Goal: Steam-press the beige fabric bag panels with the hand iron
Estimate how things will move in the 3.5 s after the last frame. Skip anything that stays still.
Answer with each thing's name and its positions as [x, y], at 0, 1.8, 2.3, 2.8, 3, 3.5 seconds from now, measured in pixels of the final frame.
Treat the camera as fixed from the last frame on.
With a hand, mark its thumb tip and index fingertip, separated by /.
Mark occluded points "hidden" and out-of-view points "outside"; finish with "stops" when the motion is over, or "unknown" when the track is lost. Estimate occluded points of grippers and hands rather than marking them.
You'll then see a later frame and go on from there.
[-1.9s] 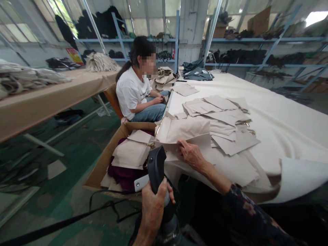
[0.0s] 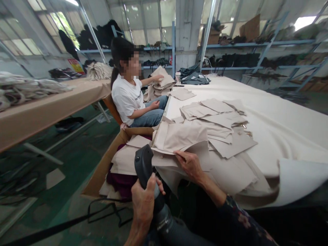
black hand iron: [145, 168] hidden [181, 160] [169, 160] [163, 161] [152, 162]
beige fabric bag panel with zipper: [180, 141] [193, 136] [176, 142] [189, 135] [190, 139] hidden
right hand: [177, 156]/[173, 153] [218, 134]/[211, 141] [204, 147]/[207, 159] [216, 137]/[212, 145] [218, 140]/[214, 150] unknown

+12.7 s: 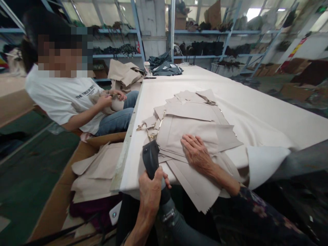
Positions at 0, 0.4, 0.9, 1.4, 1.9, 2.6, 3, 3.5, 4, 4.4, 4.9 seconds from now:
black hand iron: [151, 162] [162, 166] [166, 151] [164, 150] [163, 149] [164, 163] [156, 168] [152, 177] [128, 194] [143, 188] [145, 187]
beige fabric bag panel with zipper: [191, 128] [192, 128] [192, 128] [190, 127] [189, 134] [199, 158] [198, 166] [193, 167] [192, 156] [191, 158] [190, 151]
left hand: [164, 165]/[165, 174] [173, 172]/[172, 184] [175, 154]/[173, 161] [174, 157]/[172, 164] [176, 158]/[174, 165] [178, 177]/[174, 179] [171, 185]/[170, 188] [168, 195]/[170, 199] [146, 206]/[151, 218] [158, 200]/[161, 211] [161, 202]/[164, 213]
right hand: [185, 149]/[180, 141] [186, 149]/[181, 142] [187, 147]/[183, 144] [178, 113]/[177, 117] [181, 117]/[178, 123] [179, 131]/[188, 139] [181, 141]/[189, 148] [174, 148]/[177, 156] [169, 162]/[161, 151] [172, 164]/[164, 152] [172, 170]/[164, 160]

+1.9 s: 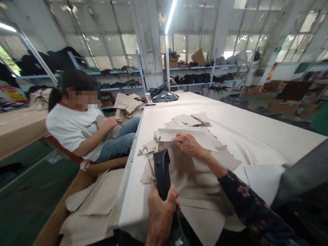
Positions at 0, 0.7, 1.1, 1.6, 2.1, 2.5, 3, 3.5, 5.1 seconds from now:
black hand iron: [162, 174] [163, 189] [156, 195] [153, 205] [129, 226] [143, 219] [146, 218] [134, 231] [153, 237]
beige fabric bag panel with zipper: [186, 157] [194, 181] [193, 190] [189, 191] [189, 180] [189, 182] [188, 175] [186, 177] [194, 186]
left hand: [175, 183]/[173, 191] [176, 203]/[174, 206] [170, 212]/[170, 216] [168, 224]/[170, 229] [146, 239]/outside [159, 231]/outside [162, 234]/outside [151, 244]/outside outside
right hand: [177, 142]/[175, 148] [175, 157]/[183, 164] [176, 166]/[184, 173] [171, 173]/[175, 181] [169, 188]/[161, 177] [172, 190]/[163, 178] [172, 197]/[163, 186] [169, 214]/[165, 200] [173, 212]/[166, 203]

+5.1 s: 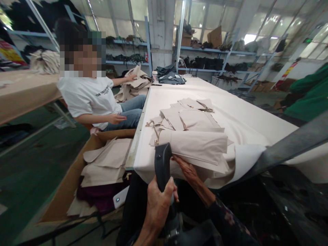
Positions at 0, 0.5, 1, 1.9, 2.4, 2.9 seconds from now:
black hand iron: [163, 167] [166, 174] [152, 179] [156, 177] [161, 173] [153, 174]
beige fabric bag panel with zipper: [194, 148] [190, 142] [189, 140] stops
left hand: [174, 177]/[174, 186] [174, 182]/[174, 191] [163, 188]/[163, 196] [164, 186]/[166, 189] [170, 185]/[171, 186] [164, 182]/[164, 186]
right hand: [175, 161]/[170, 156] [175, 150]/[170, 150] [175, 148]/[171, 150] [181, 148]/[177, 151] [185, 147]/[181, 152] [186, 126]/[186, 121]

